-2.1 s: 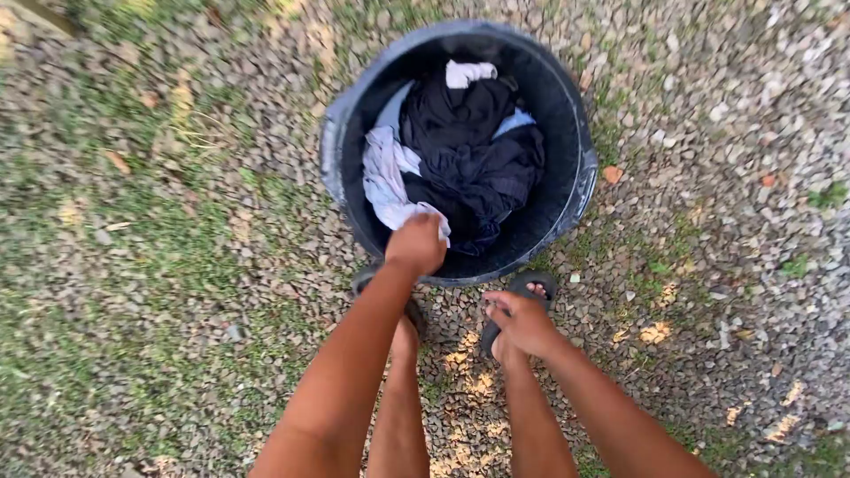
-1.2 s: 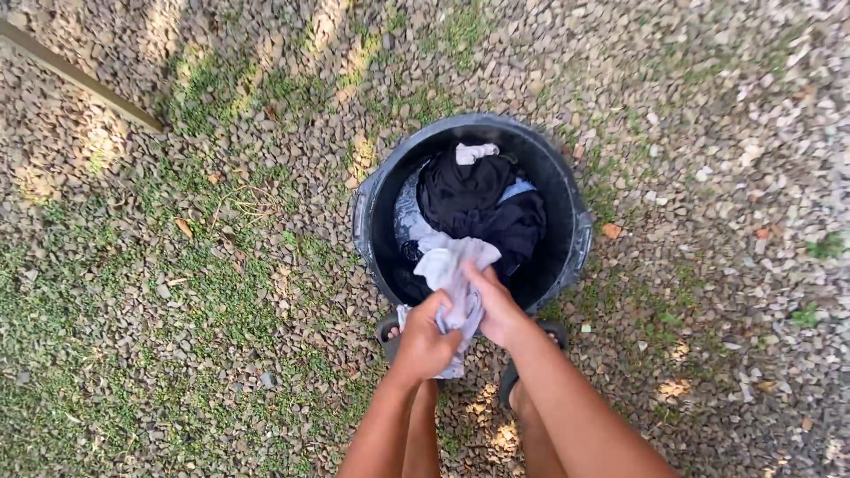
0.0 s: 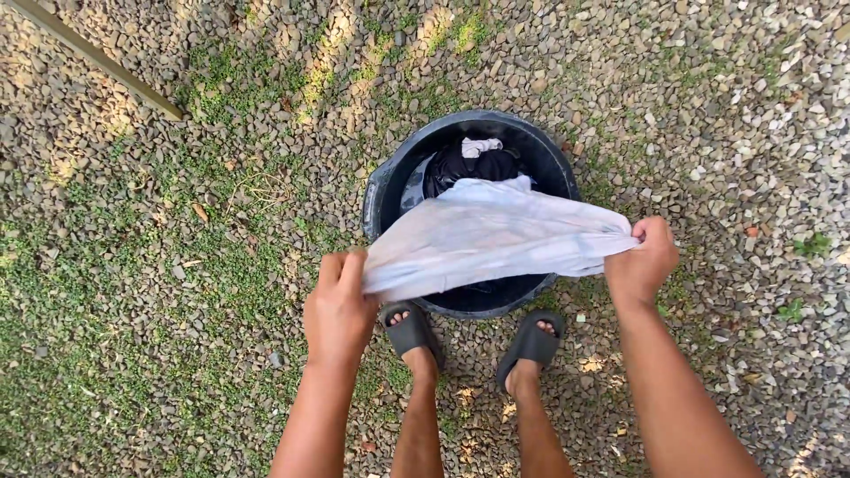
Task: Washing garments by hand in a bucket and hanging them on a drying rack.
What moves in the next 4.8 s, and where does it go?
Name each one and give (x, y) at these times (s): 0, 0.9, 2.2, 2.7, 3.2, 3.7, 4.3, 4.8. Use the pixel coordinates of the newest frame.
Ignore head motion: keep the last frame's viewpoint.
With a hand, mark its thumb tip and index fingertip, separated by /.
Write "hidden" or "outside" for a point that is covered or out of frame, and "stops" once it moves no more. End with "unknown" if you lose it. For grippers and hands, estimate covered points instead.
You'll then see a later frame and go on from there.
white printed T-shirt: (491, 239) (467, 261) (464, 253) (479, 220) (558, 176) outside hidden hidden
left hand: (366, 283)/(363, 251) (494, 340)/(502, 329) (499, 319)/(513, 302) (374, 265)/(365, 222) (528, 192)/(520, 141) unknown
right hand: (626, 228)/(636, 231) (484, 234)/(482, 229) (502, 242)/(481, 257) (591, 186)/(564, 172) (568, 152)/(531, 129) outside unknown

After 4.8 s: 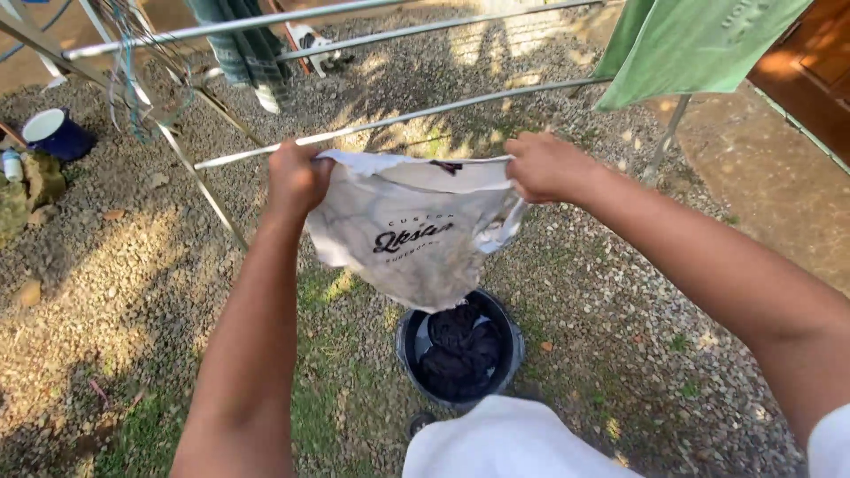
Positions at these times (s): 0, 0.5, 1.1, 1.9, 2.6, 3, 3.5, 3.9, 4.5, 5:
white printed T-shirt: (414, 228) (426, 239) (462, 273) (432, 268) (438, 285) (455, 290) (441, 271) (415, 226) (416, 210) (368, 210)
left hand: (334, 154)/(322, 150) (368, 170)/(363, 165) (456, 241)/(467, 247) (373, 280)/(382, 281) (433, 260)/(437, 242) (442, 310)/(454, 266) (386, 275)/(377, 262) (340, 218)/(359, 193) (360, 134)/(390, 134) (263, 199)/(291, 176)
right hand: (511, 176)/(518, 174) (445, 199)/(453, 183) (414, 198)/(408, 205) (438, 197)/(434, 204) (412, 234)/(420, 237) (457, 200)/(459, 205) (497, 184)/(507, 184) (478, 169)/(477, 162) (430, 263)/(418, 199) (439, 234)/(434, 215)

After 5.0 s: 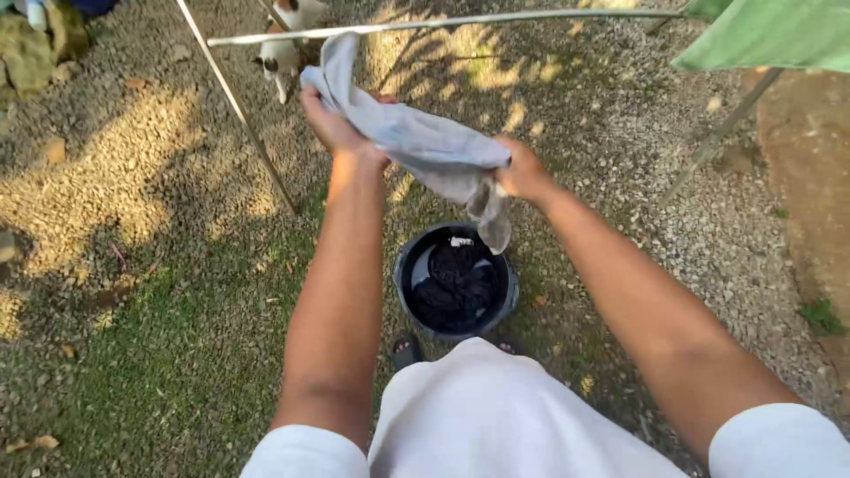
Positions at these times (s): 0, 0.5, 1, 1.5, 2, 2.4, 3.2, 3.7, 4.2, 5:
white printed T-shirt: (418, 137) (460, 204) (471, 181) (492, 229) (505, 232) (505, 192) (485, 196) (493, 200) (487, 193) (482, 219)
left hand: (309, 98)/(343, 78) (475, 207)/(440, 145) (502, 189)/(492, 156) (461, 143)/(433, 131) (450, 139)/(448, 128) (446, 175)/(460, 147) (480, 246)/(488, 232) (507, 229)/(507, 226) (467, 230)/(471, 201) (471, 257)/(457, 231)
right hand: (486, 182)/(486, 159) (460, 180)/(436, 136) (476, 141)/(473, 87) (520, 199)/(462, 209) (543, 220)/(476, 242) (510, 228)/(521, 178) (504, 172)/(503, 155) (505, 171)/(502, 162) (511, 164)/(502, 156) (502, 195)/(485, 205)

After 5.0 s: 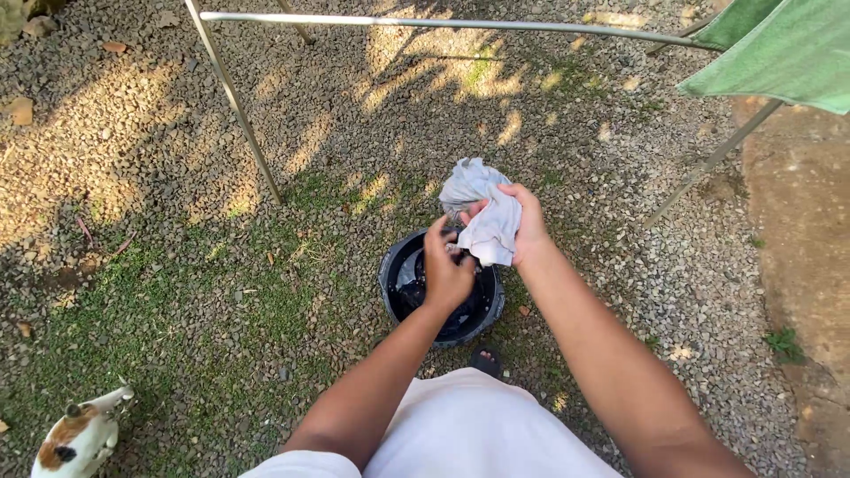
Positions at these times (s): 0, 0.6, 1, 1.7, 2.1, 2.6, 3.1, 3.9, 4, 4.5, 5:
white printed T-shirt: (481, 212) (485, 199) (491, 245) (491, 235) (487, 237) (482, 237) (472, 182) (475, 213) (479, 225) (472, 225) (478, 181)
left hand: (467, 250)/(454, 223) (466, 198)/(472, 184) (498, 220)/(503, 216) (482, 200)/(490, 197) (479, 201)/(488, 198) (473, 202)/(484, 200) (449, 174)/(436, 142) (469, 227)/(469, 222) (475, 233)/(478, 228) (464, 232)/(478, 217) (487, 201)/(478, 181)
right hand: (502, 189)/(484, 198) (503, 241)/(513, 183) (510, 158)/(512, 126) (501, 164)/(498, 140) (493, 166)/(497, 144) (481, 170)/(498, 153) (494, 188)/(463, 197) (530, 182)/(527, 130) (524, 178)/(527, 126) (507, 178)/(523, 143) (489, 192)/(498, 192)

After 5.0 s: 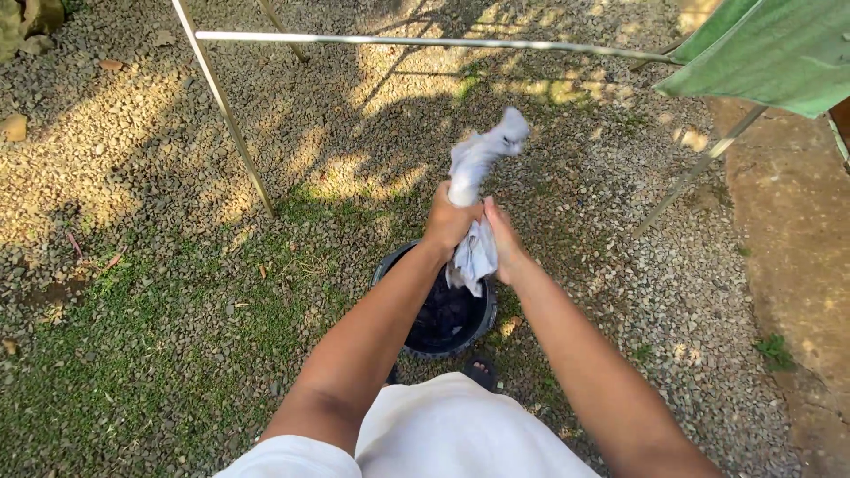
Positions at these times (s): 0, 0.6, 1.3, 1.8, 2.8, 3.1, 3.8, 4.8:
white printed T-shirt: (471, 193) (477, 231) (488, 238) (485, 241) (504, 192) (488, 178) (543, 165) (551, 39)
left hand: (480, 212)/(471, 192) (469, 170)/(461, 156) (489, 224)/(497, 214) (486, 220)/(492, 213) (494, 194)/(478, 159) (343, 123)/(326, 107) (512, 125)/(503, 120) outside
right hand: (483, 203)/(491, 204) (491, 273)/(463, 262) (514, 159)/(546, 125) (507, 175)/(530, 151) (541, 137)/(524, 150) (665, 82)/(668, 85) (615, 96)/(588, 56) outside

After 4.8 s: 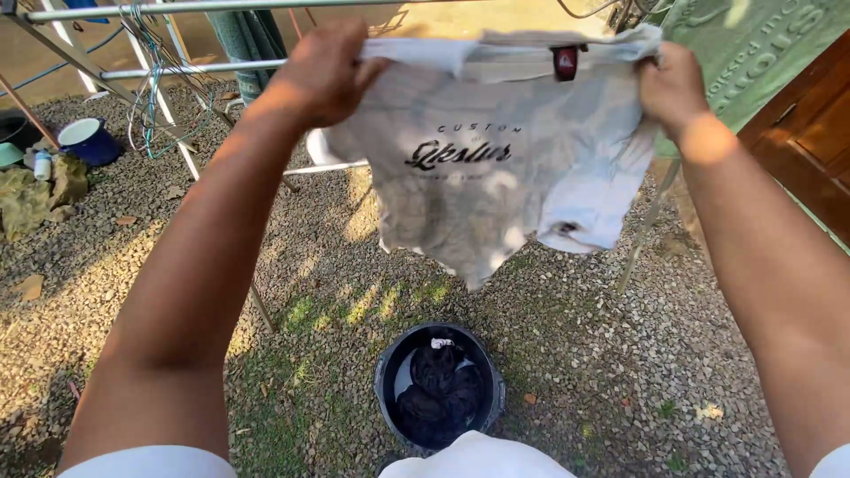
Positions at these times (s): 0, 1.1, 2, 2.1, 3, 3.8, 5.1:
white printed T-shirt: (478, 146) (465, 221) (442, 223) (446, 210) (435, 215) (468, 206) (414, 247)
left hand: (373, 59)/(344, 36) (399, 157)/(394, 148) (399, 140)/(394, 132) (391, 136)/(389, 129) (339, 144)/(337, 140) (362, 177)/(366, 135) (386, 152)/(371, 157)
right hand: (634, 54)/(615, 50) (543, 143)/(541, 148) (525, 124)/(530, 128) (501, 143)/(515, 143) (549, 120)/(543, 127) (535, 81)/(520, 102) (468, 184)/(460, 194)

